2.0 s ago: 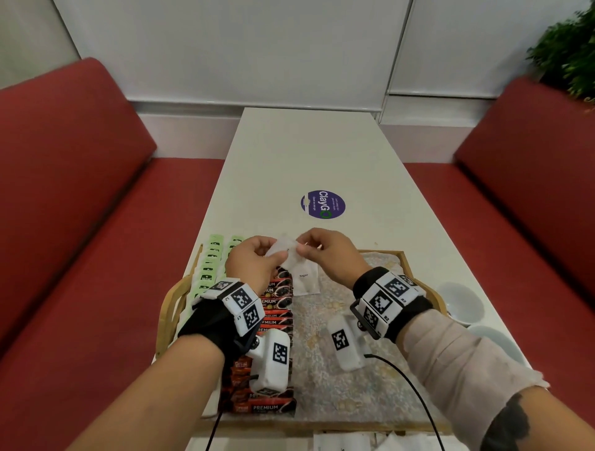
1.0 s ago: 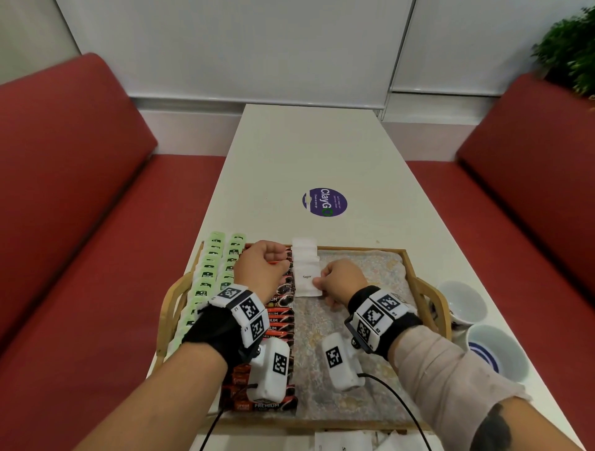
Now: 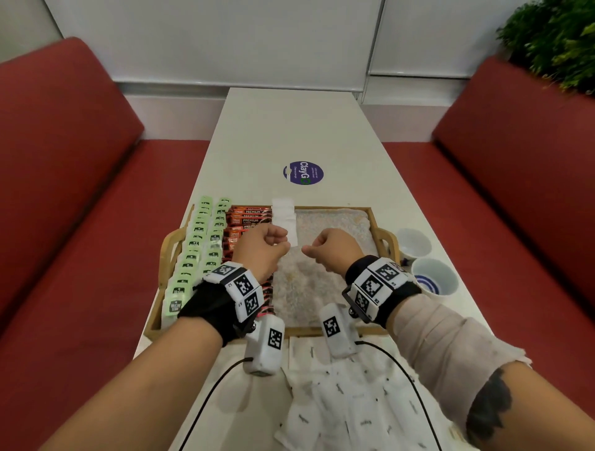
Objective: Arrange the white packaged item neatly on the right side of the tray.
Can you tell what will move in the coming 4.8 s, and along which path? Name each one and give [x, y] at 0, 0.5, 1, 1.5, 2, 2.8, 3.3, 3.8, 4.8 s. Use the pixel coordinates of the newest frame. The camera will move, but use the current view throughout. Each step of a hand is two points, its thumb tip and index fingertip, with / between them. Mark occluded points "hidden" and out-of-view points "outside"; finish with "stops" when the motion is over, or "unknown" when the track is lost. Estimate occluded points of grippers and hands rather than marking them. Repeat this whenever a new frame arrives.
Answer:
small bunch of white sugar packets: hidden [309, 357] [307, 358] [299, 373] [283, 325] [272, 265] [257, 238] [240, 223] [246, 224]
white sugar packet: hidden hidden hidden hidden hidden hidden [286, 211] [290, 237] [282, 239]
left hand: [286, 239]/[285, 231] [294, 312]/[294, 311] [297, 354]/[279, 368] [307, 371]/[284, 347] [279, 323]/[275, 304] [287, 263]/[285, 246] [266, 241]/[260, 224] [247, 227]/[240, 213] [256, 228]/[246, 215]
right hand: [301, 245]/[315, 251] [323, 323]/[335, 321] [324, 362]/[327, 351] [314, 378]/[317, 364] [304, 326]/[309, 314] [287, 253]/[299, 263] [305, 206]/[305, 214] [301, 225]/[302, 228] [270, 201]/[273, 205]

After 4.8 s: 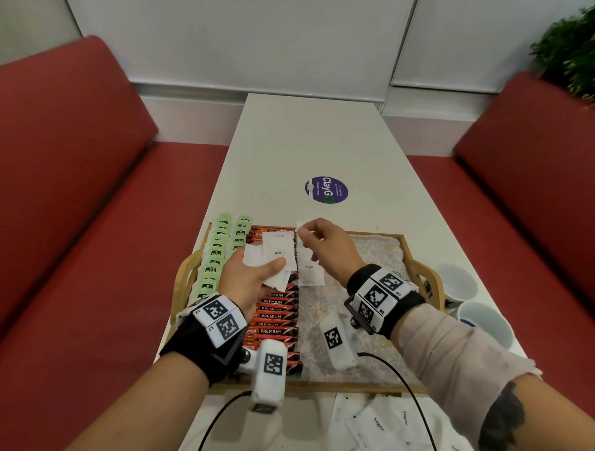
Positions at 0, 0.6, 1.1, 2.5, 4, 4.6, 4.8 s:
white sugar packet: hidden [295, 248] [300, 254] [310, 276] [313, 282] [313, 282] hidden
white sugar packet: hidden hidden hidden hidden [292, 237] [314, 250] [319, 269]
left hand: [283, 260]/[271, 243] [284, 255]/[273, 238] [280, 246]/[267, 235] [273, 244]/[257, 234] [293, 247]/[299, 236] [272, 247]/[274, 236] [265, 245]/[264, 234]
right hand: [299, 228]/[301, 233] [302, 244]/[303, 230] [311, 245]/[315, 249] [332, 283]/[332, 289] [307, 236]/[316, 242] [323, 252]/[331, 257] [328, 277]/[332, 278]

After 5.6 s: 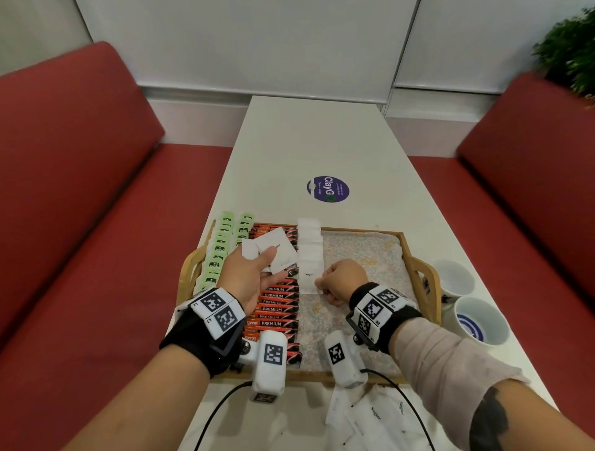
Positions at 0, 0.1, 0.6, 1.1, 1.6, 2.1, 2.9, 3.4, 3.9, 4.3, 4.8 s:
small bunch of white sugar packets: [271, 249] [273, 250] [268, 251] [258, 245] [261, 246] hidden hidden hidden hidden hidden hidden
white sugar packet: hidden hidden [291, 254] [324, 266] [312, 284] [312, 285] hidden hidden hidden hidden hidden
white sugar packet: hidden hidden hidden hidden hidden [279, 246] [319, 278] [312, 291] stops
left hand: [273, 247]/[271, 238] [277, 247]/[274, 239] [285, 252]/[281, 241] [260, 248]/[260, 234] [264, 249]/[264, 236] [278, 252]/[273, 243] [288, 260]/[281, 245] [288, 260]/[281, 244] [295, 275]/[288, 258] [333, 336]/[327, 319] [384, 413]/[379, 389]
right hand: [319, 284]/[323, 285] [317, 282]/[324, 286] [297, 251]/[305, 258] [331, 266]/[337, 273] [318, 282]/[327, 286] [319, 240]/[315, 252] [323, 283]/[335, 289] [316, 292]/[329, 299] [324, 289]/[340, 302] [371, 347]/[385, 351] [429, 439]/[444, 428]

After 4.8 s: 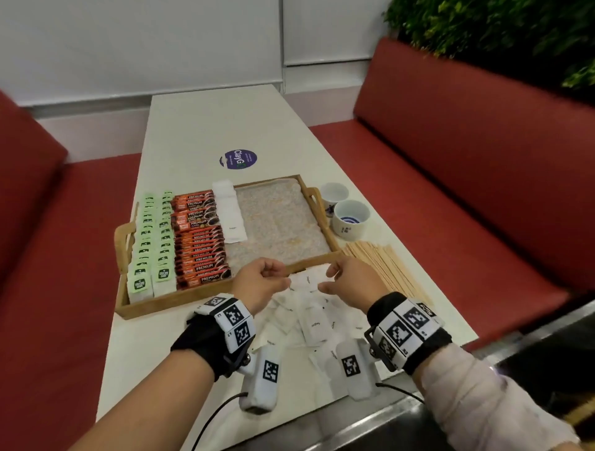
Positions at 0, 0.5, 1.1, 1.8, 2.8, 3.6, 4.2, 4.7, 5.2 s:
bunch of white sugar packets: [307, 293] [314, 312] [278, 317] [270, 314] [257, 306] [279, 272] [250, 261] [258, 241] [270, 236]
left hand: [289, 279]/[283, 266] [297, 319]/[293, 295] [266, 334]/[260, 304] [256, 334]/[238, 298] [244, 329]/[229, 300] [234, 246]/[227, 246] [250, 260]/[255, 244] [249, 238]/[250, 226] [264, 235]/[261, 222]
right hand: [318, 282]/[328, 274] [325, 329]/[347, 292] [277, 340]/[297, 302] [271, 320]/[323, 304] [266, 296]/[286, 292] [278, 264]/[289, 258] [262, 249]/[259, 249] [271, 248]/[280, 232] [297, 239]/[296, 230]

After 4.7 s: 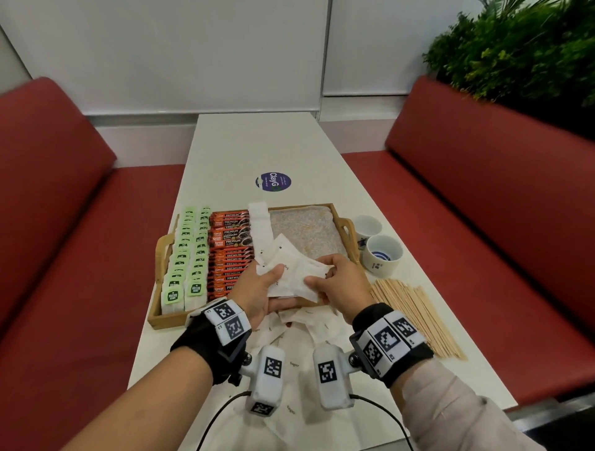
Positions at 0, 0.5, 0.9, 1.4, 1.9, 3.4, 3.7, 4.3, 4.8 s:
bunch of white sugar packets: [292, 269] [303, 265] [304, 260] [253, 223] [222, 213] [232, 225] [234, 224] [227, 221] [228, 225]
white sugar packet: hidden hidden [323, 273] [285, 234] [262, 249] [263, 256] [263, 256] hidden hidden
white sugar packet: hidden hidden hidden hidden hidden [252, 219] [259, 230] [264, 257] [263, 258]
left hand: [283, 265]/[285, 253] [298, 263]/[296, 250] [301, 262]/[297, 247] [256, 228]/[251, 212] [226, 213]/[222, 204] [240, 230]/[236, 218] [243, 229]/[238, 216] [233, 224]/[225, 216] [234, 228]/[227, 217]
right hand: [304, 277]/[314, 262] [331, 271]/[330, 262] [310, 286]/[321, 277] [290, 239]/[287, 237] [271, 257]/[276, 254] [264, 228]/[266, 223] [267, 232]/[268, 235] [272, 261]/[278, 264] [271, 262]/[279, 263]

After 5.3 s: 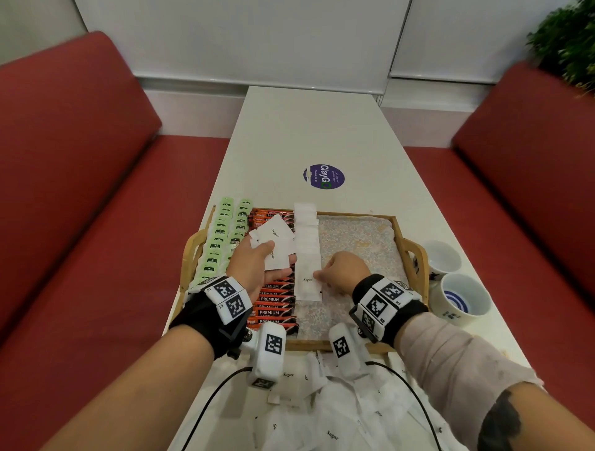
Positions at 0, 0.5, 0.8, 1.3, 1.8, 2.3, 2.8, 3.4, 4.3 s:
bunch of white sugar packets: [274, 241] [285, 249] [273, 249] [263, 245] [262, 246] [271, 251] [279, 245] [272, 241] [268, 244]
white sugar packet: hidden [291, 235] [306, 217] [314, 290] [310, 288] [308, 289] [309, 291] [309, 291] hidden
white sugar packet: hidden hidden hidden hidden hidden hidden hidden [307, 251] [309, 299]
left hand: [272, 241]/[273, 229] [292, 250]/[288, 233] [273, 243]/[269, 233] [262, 240]/[258, 228] [262, 241]/[257, 229] [275, 248]/[266, 233] [279, 239]/[274, 230] [265, 235]/[270, 230] [260, 237]/[263, 232]
right hand: [314, 272]/[326, 280] [300, 238]/[308, 246] [322, 220]/[325, 228] [326, 274]/[326, 279] [318, 275]/[327, 281] [317, 275]/[328, 279] [287, 261]/[302, 265] [322, 243]/[321, 246] [317, 283]/[320, 285]

